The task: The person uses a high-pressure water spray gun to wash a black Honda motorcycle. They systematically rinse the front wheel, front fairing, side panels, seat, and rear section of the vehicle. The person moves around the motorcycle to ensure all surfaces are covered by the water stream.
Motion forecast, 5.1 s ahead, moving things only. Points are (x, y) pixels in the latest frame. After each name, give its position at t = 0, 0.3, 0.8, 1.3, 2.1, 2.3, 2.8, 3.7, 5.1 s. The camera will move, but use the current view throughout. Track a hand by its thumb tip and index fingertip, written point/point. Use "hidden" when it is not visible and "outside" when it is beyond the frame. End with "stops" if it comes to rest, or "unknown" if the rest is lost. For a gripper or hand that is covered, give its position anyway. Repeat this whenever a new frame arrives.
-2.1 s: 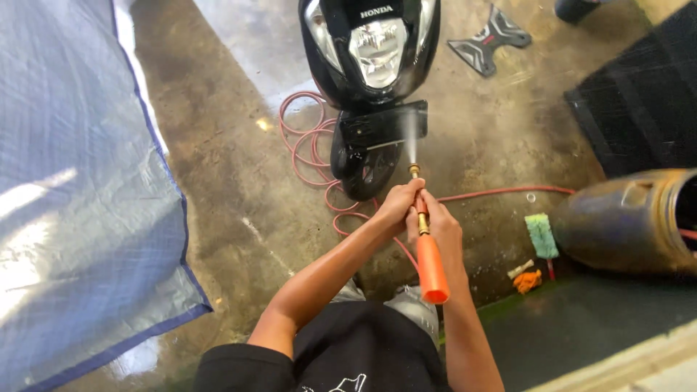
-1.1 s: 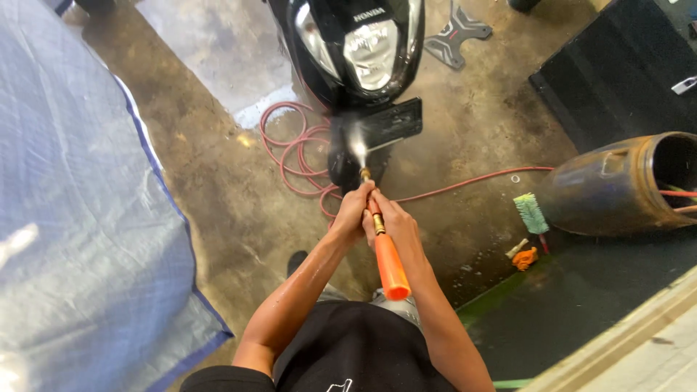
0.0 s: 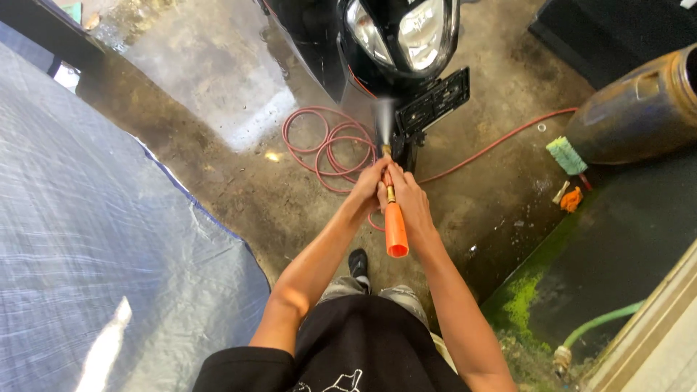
spray gun with orange handle: (392, 201) (390, 219) (380, 263) (362, 257) (303, 209) (299, 204) (273, 176) (240, 118) (193, 56)
red hose: (334, 155) (334, 159) (339, 177) (323, 165) (279, 148) (282, 148) (292, 145) (264, 113) (230, 62)
left hand: (391, 152)/(395, 163) (391, 173)/(395, 188) (387, 220)/(387, 229) (379, 222)/(378, 232) (323, 167)/(327, 178) (313, 165)/(318, 177) (284, 145)/(287, 155) (256, 93)/(259, 107) (228, 49)/(232, 64)
right hand: (379, 186)/(388, 166) (381, 207)/(388, 186) (370, 256)/(383, 233) (352, 247)/(366, 229) (290, 197)/(308, 179) (284, 194)/(300, 174) (253, 165)/(264, 148) (211, 90)/(225, 77) (163, 18)/(183, 14)

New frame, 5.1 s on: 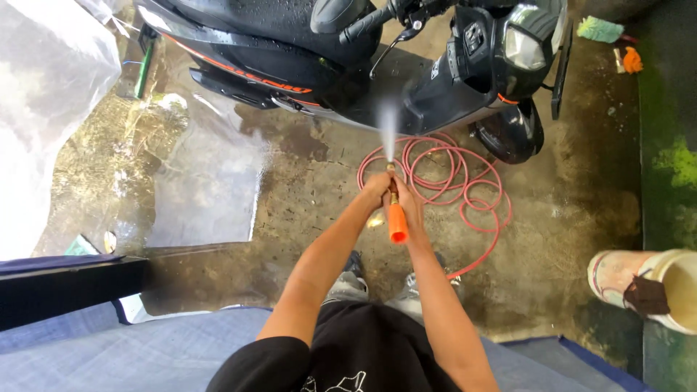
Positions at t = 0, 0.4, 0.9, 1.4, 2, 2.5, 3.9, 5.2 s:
spray gun with orange handle: (394, 201) (397, 211) (374, 197) (325, 190) (277, 184) (346, 210) (406, 243) (276, 211)
red hose: (444, 180) (437, 179) (434, 180) (413, 178) (372, 183) (387, 189) (353, 246) (277, 178)
left hand: (396, 170)/(394, 179) (385, 186)/(386, 198) (355, 173)/(352, 184) (311, 161)/(320, 171) (268, 150)/(278, 163) (362, 176)/(363, 189) (432, 156)/(436, 164) (311, 157)/(311, 169)
right hand: (385, 193)/(389, 174) (384, 202)/(384, 189) (357, 193)/(354, 180) (304, 187)/(303, 169) (241, 176)/(244, 159) (321, 199)/(336, 183) (377, 216)/(403, 185) (254, 182)/(269, 157)

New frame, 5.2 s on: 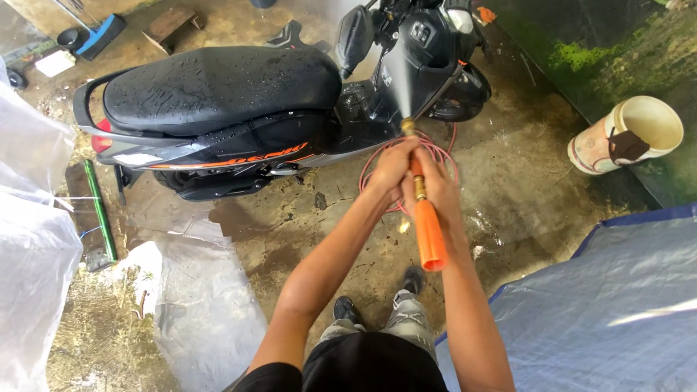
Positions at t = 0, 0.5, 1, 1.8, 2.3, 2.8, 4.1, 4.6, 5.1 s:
spray gun with orange handle: (420, 194) (408, 211) (350, 219) (245, 241) (255, 253) (252, 255) (285, 219) (370, 199) (412, 203)
red hose: (405, 169) (413, 170) (398, 183) (374, 197) (374, 201) (365, 205) (369, 200) (405, 184) (420, 169)
left hand: (417, 139)/(420, 150) (403, 174)/(406, 183) (328, 187)/(336, 196) (212, 214)/(224, 218) (228, 225)/(237, 227) (224, 233)/(232, 235) (248, 183)/(259, 183) (351, 158)/(360, 167) (402, 171)/(405, 183)
right hand: (398, 177)/(403, 147) (388, 199)/(394, 184) (327, 216)/(323, 196) (217, 245)/(208, 227) (233, 256)/(229, 238) (227, 261)/(219, 245) (263, 222)/(247, 195) (349, 191)/(348, 169) (400, 192)/(402, 177)

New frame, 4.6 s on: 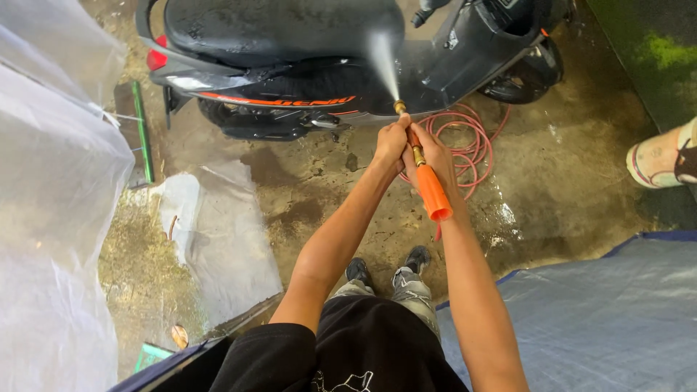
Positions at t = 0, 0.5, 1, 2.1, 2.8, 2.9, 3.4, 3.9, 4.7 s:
spray gun with orange handle: (419, 160) (459, 174) (492, 148) (527, 131) (549, 145) (560, 147) (582, 155) (624, 144) (673, 112)
red hose: (460, 150) (475, 140) (487, 140) (484, 154) (491, 160) (495, 159) (511, 139) (539, 128) (568, 97)
left hand: (405, 115)/(412, 127) (452, 141)/(452, 153) (494, 103)/(495, 118) (536, 70)/(539, 84) (555, 74)/(558, 90) (568, 79)/(569, 96) (579, 109)/(570, 129) (607, 102)/(606, 120) (641, 83)/(639, 99)
right hand: (404, 145)/(407, 122) (454, 158)/(457, 143) (492, 128)/(503, 108) (514, 107)/(535, 78) (545, 118)/(567, 88) (559, 119)/(584, 91) (594, 126)/(600, 108) (643, 110)/(646, 97) (695, 79)/(687, 71)

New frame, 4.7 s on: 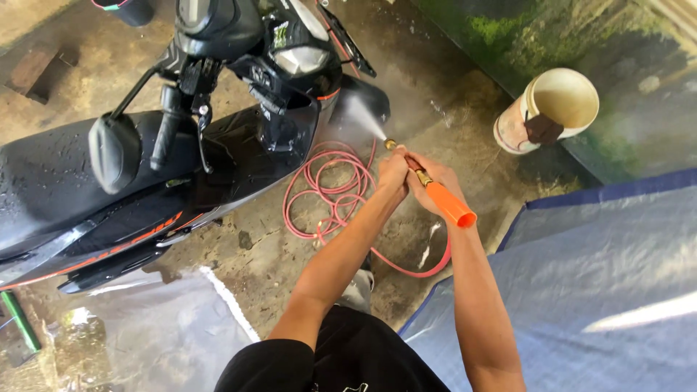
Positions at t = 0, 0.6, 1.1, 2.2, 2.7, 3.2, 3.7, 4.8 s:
spray gun with orange handle: (427, 182) (453, 125) (468, 82) outside outside outside outside outside
red hose: (332, 196) (345, 157) (370, 147) (414, 84) (416, 59) (446, 24) (434, 17) outside
left hand: (403, 146)/(411, 159) (427, 103)/(430, 117) (435, 74)/(432, 89) outside/(461, 2) outside outside outside outside
right hand: (408, 170)/(407, 155) (437, 110)/(431, 98) (458, 71)/(450, 66) outside outside outside outside outside

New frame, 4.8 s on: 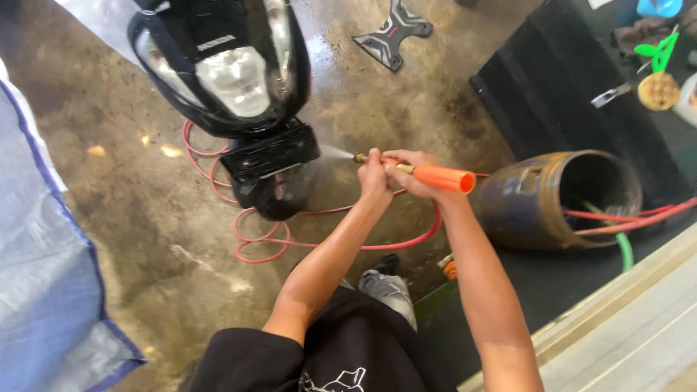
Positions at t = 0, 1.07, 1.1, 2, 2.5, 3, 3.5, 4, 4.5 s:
spray gun with orange handle: (412, 170) (448, 66) (447, 62) outside (419, 29) (404, 37) (419, 42) (421, 74) (416, 77)
red hose: (261, 218) (370, 167) (370, 166) (403, 92) (384, 114) (371, 109) (377, 110) (374, 128) (375, 140)
left hand: (373, 147)/(381, 157) (403, 55)/(409, 65) (402, 50)/(409, 59) outside (371, 50)/(385, 49) (361, 59)/(370, 60) (381, 66)/(388, 65) (380, 98)/(383, 100) (372, 84)/(375, 89)
right hand: (388, 169)/(384, 156) (436, 58)/(425, 48) (435, 54)/(425, 43) outside (418, 22)/(400, 18) (405, 28)/(385, 28) (425, 29)/(408, 34) (432, 66)/(411, 68) (421, 71)/(400, 68)

